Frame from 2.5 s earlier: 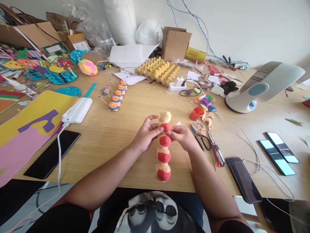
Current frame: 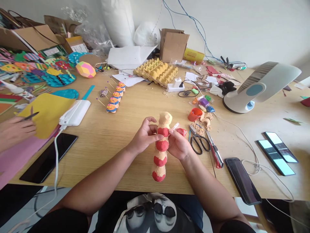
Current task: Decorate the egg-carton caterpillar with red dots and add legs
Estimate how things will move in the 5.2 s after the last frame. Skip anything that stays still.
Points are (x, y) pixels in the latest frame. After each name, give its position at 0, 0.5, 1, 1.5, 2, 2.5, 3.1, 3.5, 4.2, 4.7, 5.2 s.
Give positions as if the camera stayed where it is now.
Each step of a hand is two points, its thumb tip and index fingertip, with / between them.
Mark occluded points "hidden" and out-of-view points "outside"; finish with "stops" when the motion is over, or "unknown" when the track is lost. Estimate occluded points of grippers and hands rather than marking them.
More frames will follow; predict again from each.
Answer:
left hand: (163, 136)/(155, 123) (163, 137)/(156, 124) (164, 137)/(157, 124) (163, 137)/(156, 124) (164, 138)/(157, 124) (164, 138)/(157, 124) (162, 134)/(159, 122) (160, 131)/(157, 124) (159, 128)/(157, 121) stops

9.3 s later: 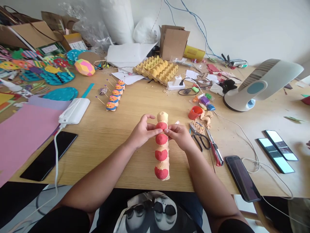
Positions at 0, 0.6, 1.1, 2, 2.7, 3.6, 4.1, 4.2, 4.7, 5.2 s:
left hand: (162, 129)/(154, 119) (158, 123)/(155, 118) (160, 126)/(155, 120) (162, 127)/(156, 120) (161, 128)/(157, 120) (160, 129)/(160, 122) (159, 128)/(161, 124) (158, 125)/(161, 122) (159, 127)/(158, 119) (158, 124)/(160, 118)

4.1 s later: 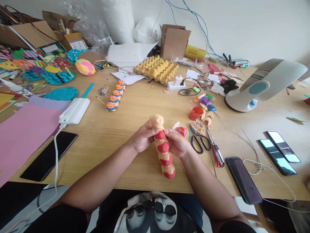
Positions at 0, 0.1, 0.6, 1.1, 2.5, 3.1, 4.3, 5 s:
left hand: (159, 129)/(161, 125) (158, 126)/(161, 122) (159, 128)/(159, 120) (158, 125)/(160, 119) (156, 123)/(158, 124) (156, 123)/(158, 123) (159, 126)/(154, 118) (155, 124)/(151, 118)

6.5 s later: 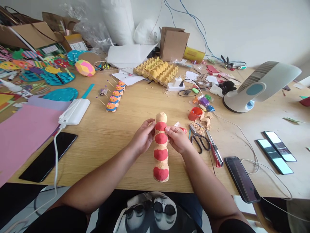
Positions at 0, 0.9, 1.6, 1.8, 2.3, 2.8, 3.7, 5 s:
plastic bag of red clay: (182, 129) (182, 129) (182, 129) (182, 129) (182, 129) (182, 129) (182, 129) (167, 130)
left hand: (156, 122)/(154, 121) (160, 127)/(153, 119) (159, 126)/(153, 119) (161, 127)/(156, 119) (161, 129)/(159, 119) (162, 131)/(157, 120) (160, 130)/(161, 124) (159, 126)/(159, 128)
right hand: (165, 128)/(164, 132) (166, 130)/(165, 132) (169, 130)/(165, 129) (166, 129)/(165, 128) (164, 130)/(163, 131) (161, 131)/(163, 133) (163, 130)/(165, 134) (162, 132)/(163, 122)

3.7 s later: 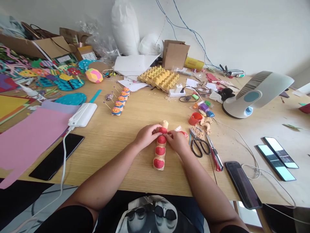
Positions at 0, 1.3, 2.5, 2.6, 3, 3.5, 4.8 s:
plastic bag of red clay: (183, 133) (168, 133) (167, 134) (167, 134) (167, 135) (168, 135) (174, 131)
left hand: (162, 134)/(163, 128) (161, 129)/(161, 132) (163, 134)/(164, 132) (163, 134)/(164, 132) (164, 135)/(165, 134) (164, 135)/(166, 134) (152, 123)/(151, 120)
right hand: (164, 134)/(167, 137) (164, 135)/(165, 126) (166, 138)/(162, 126) (166, 138)/(162, 126) (165, 138)/(163, 125) (165, 140)/(162, 129) (167, 133)/(170, 128)

